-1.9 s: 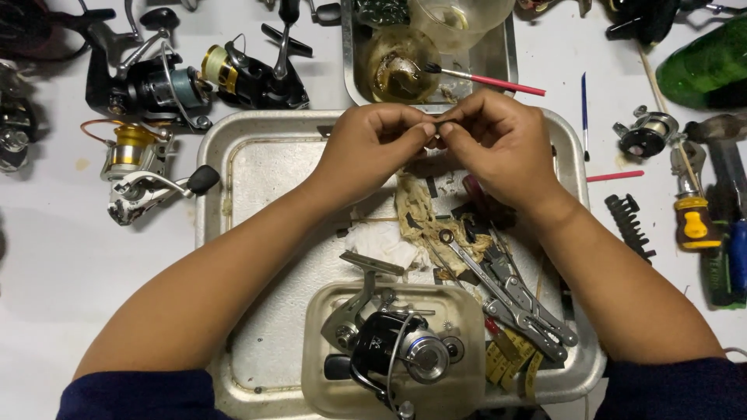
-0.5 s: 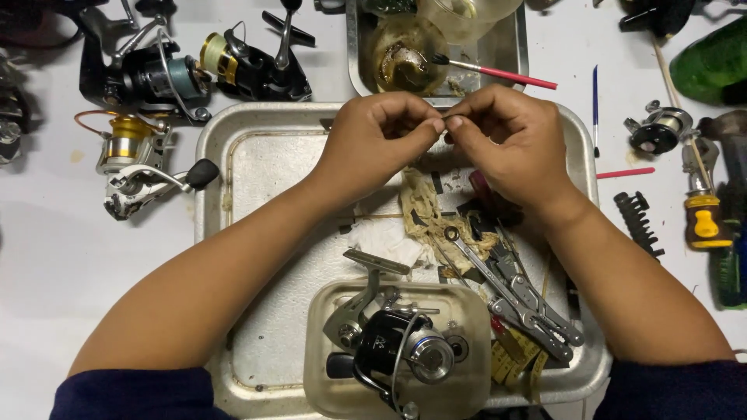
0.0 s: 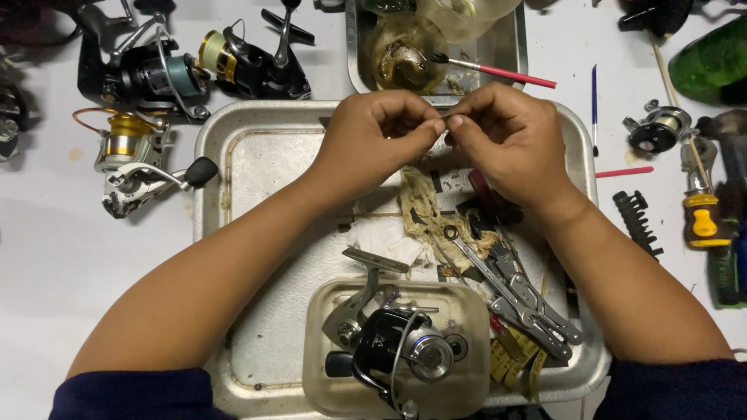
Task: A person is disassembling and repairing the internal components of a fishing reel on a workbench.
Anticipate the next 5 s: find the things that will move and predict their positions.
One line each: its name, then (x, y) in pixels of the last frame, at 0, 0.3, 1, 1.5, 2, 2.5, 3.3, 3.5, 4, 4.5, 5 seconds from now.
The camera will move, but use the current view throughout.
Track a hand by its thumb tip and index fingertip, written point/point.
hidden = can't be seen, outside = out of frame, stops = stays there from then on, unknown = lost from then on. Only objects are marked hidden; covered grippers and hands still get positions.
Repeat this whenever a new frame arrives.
small metal gear shaft: (442, 126) (444, 123) (428, 136) (427, 134) (431, 132) (431, 135) (438, 130) (441, 122) (440, 114) stops
left hand: (438, 127)/(441, 124) (436, 123)/(444, 120) (436, 116)/(445, 111) (437, 114)/(443, 115) (440, 115)/(446, 108) (442, 120)/(448, 116) (442, 129)/(444, 109) (442, 127)/(446, 106) (444, 127)/(443, 94) (443, 124)/(444, 90) (438, 118)/(435, 88)
right hand: (451, 118)/(451, 119) (453, 114)/(453, 114) (457, 109)/(460, 113) (468, 106)/(473, 106) (464, 106)/(465, 109) (464, 107)/(468, 111) (458, 113)/(467, 100) (450, 117)/(454, 110) (447, 114)/(449, 106) (455, 110)/(454, 112) (447, 115)/(448, 111)

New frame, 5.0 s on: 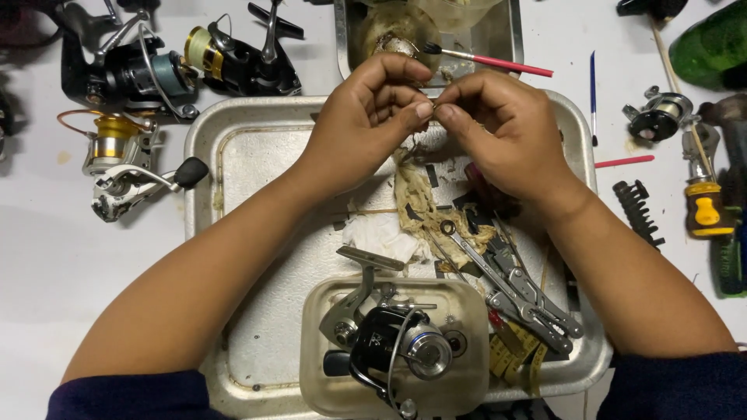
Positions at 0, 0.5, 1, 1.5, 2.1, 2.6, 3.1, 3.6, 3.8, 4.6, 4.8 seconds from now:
small metal gear shaft: (431, 107) (435, 113) (435, 117) (433, 118) (433, 115) (435, 118) (429, 105) (430, 105) (433, 115) (428, 120) (426, 124)
small dark piece of sandpaper: (438, 106) (441, 105) (442, 110) (440, 110) (439, 107) (441, 107) (450, 80) (442, 98) (439, 104) (435, 109) (434, 114)
left hand: (430, 111)/(427, 80) (435, 122)/(424, 75) (435, 124)/(426, 71) (432, 127)/(426, 66) (432, 122)/(421, 65) (435, 128)/(431, 76) (429, 109)/(416, 75) (426, 109)/(427, 105) (433, 115)/(428, 115) (434, 114)/(430, 81) (430, 115)/(428, 76)
right hand: (440, 108)/(442, 103) (444, 106)/(443, 106) (443, 109)/(442, 109) (441, 112)/(442, 110) (440, 112)/(441, 107) (441, 112)/(443, 106) (458, 89)/(448, 70) (453, 91)/(471, 95) (443, 102)/(449, 92) (434, 122)/(436, 105) (431, 124)/(431, 101)

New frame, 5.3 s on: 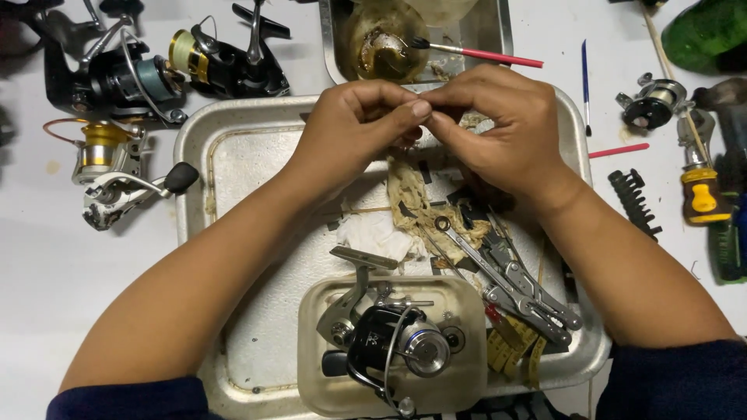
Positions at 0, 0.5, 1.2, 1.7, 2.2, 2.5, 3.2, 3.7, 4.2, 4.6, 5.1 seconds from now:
small metal gear shaft: (412, 131) (409, 128) (414, 125) (414, 124) (416, 119) (419, 125) (413, 121) stops
left hand: (426, 111)/(427, 113) (420, 107)/(416, 113) (423, 111)/(418, 113) (421, 113)/(416, 116) (421, 116)/(421, 111) (425, 115)/(413, 123) (417, 109)/(413, 113) (414, 103)/(413, 107) (412, 101)/(415, 102) (414, 107)/(409, 113) (418, 106)/(413, 111)
right hand: (419, 109)/(423, 100) (425, 109)/(424, 98) (434, 101)/(435, 106) (435, 97)/(433, 98) (428, 106)/(431, 105) (431, 107)/(435, 107) (441, 85)/(433, 81) (442, 84)/(435, 80) (437, 90)/(427, 81) stops

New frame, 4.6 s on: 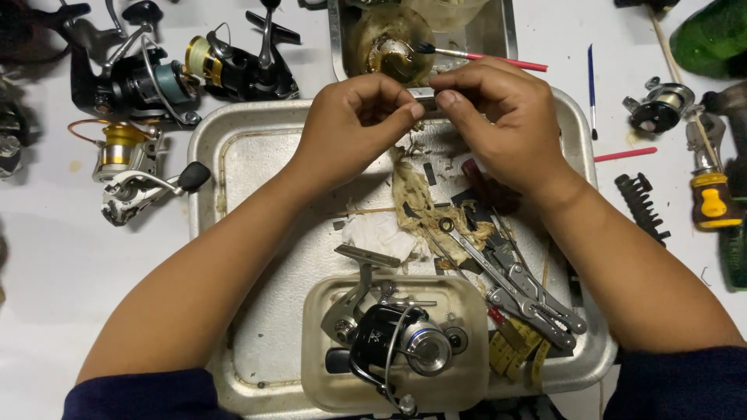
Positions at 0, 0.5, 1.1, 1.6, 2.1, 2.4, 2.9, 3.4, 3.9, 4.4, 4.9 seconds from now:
left hand: (419, 109)/(415, 115) (423, 108)/(419, 113) (422, 110)/(414, 124) (423, 112)/(424, 111) (423, 114)/(422, 116) (423, 114)/(422, 119) (420, 116)/(416, 126) (422, 114)/(419, 129) (420, 111)/(414, 126) (411, 107)/(406, 125) (419, 130)/(416, 129)
right hand: (442, 92)/(433, 83) (441, 97)/(431, 82) (434, 104)/(436, 105) (432, 106)/(437, 109) (433, 107)/(433, 108) (434, 105)/(434, 111) (432, 106)/(433, 112) (430, 109)/(435, 110) (430, 110)/(437, 110) (434, 105)/(433, 103) (427, 117)/(432, 114)

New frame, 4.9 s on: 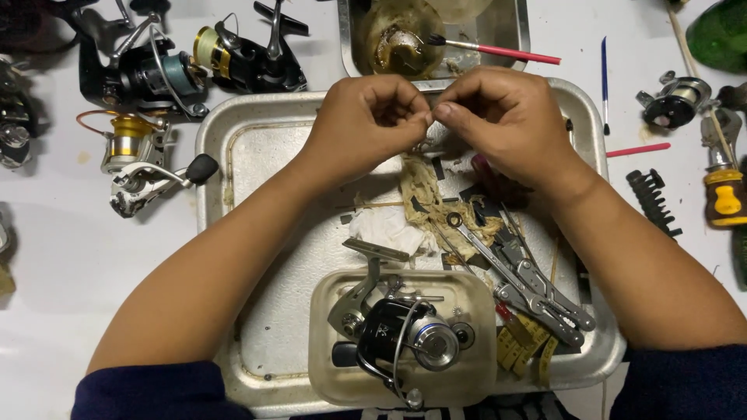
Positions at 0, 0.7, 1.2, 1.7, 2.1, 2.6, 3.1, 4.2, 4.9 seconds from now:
small metal gear shaft: (426, 117) (429, 116) (426, 123) (426, 114) (426, 107) (428, 113) (433, 110) hidden (397, 124)
left hand: (428, 123)/(425, 122) (431, 117)/(431, 120) (437, 110)/(428, 125) (425, 102)/(432, 105) (430, 116)/(428, 113) (427, 119)/(420, 122) (436, 109)/(430, 100) (436, 120)/(425, 116) (440, 120)/(439, 108)
right hand: (436, 109)/(442, 107) (440, 108)/(435, 97) (441, 104)/(439, 105) (451, 86)/(453, 83) (435, 114)/(434, 102) (436, 116)/(431, 107) (447, 100)/(448, 99) (440, 113)/(438, 110) (455, 113)/(449, 105)

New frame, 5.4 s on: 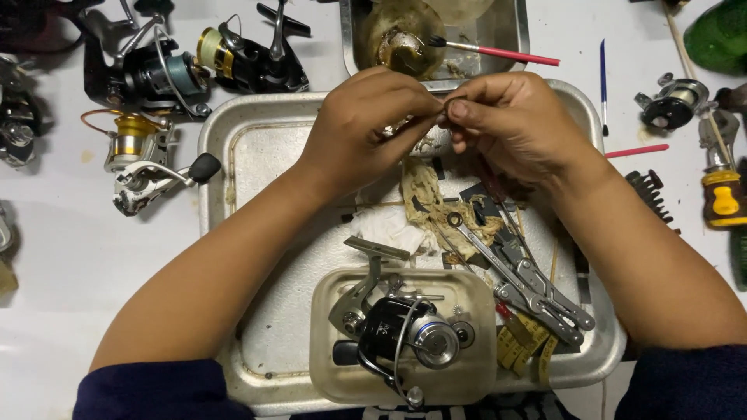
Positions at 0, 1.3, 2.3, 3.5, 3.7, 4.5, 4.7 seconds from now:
small metal gear shaft: (399, 125) hidden hidden (419, 129) (416, 125) (402, 112) (399, 114)
small dark piece of sandpaper: (446, 108) (448, 114) (451, 114) (465, 98) (469, 93) (455, 93) (454, 86)
left hand: (442, 124)/(437, 112) (442, 123)/(440, 113) (442, 126)/(438, 119) (458, 107)/(461, 95) (463, 97)/(451, 94) (451, 100)/(453, 96) (454, 97)/(455, 91)
right hand: (452, 113)/(447, 110) (454, 121)/(446, 109) (456, 120)/(446, 110) (472, 98)/(463, 95) (475, 94)/(466, 94) (462, 96)/(460, 92) (461, 94)/(462, 90)

